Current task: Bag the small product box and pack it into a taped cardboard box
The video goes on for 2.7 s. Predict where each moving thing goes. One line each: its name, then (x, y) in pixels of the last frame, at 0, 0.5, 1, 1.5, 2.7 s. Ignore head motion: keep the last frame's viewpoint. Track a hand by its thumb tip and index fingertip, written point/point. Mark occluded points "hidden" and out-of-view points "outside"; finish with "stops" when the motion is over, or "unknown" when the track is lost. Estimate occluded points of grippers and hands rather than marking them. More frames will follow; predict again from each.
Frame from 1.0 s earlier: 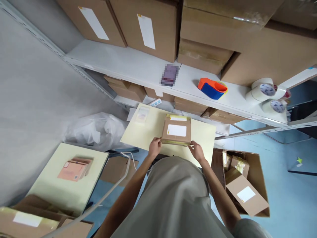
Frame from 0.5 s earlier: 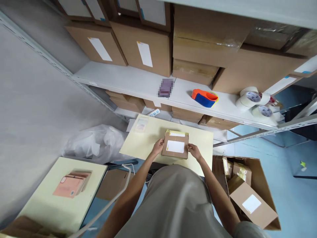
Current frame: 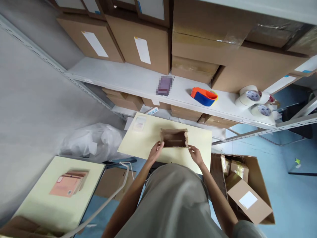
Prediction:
small taped cardboard box: (174, 138) (175, 139) (175, 139) (170, 134) (169, 139)
left hand: (163, 142)/(161, 140) (163, 141)/(158, 131) (159, 141)/(162, 136) (155, 134)/(156, 131) (136, 126)/(136, 126)
right hand: (189, 147)/(187, 147) (186, 140)/(189, 139) (191, 140)/(190, 139) (185, 135)/(186, 137) unknown

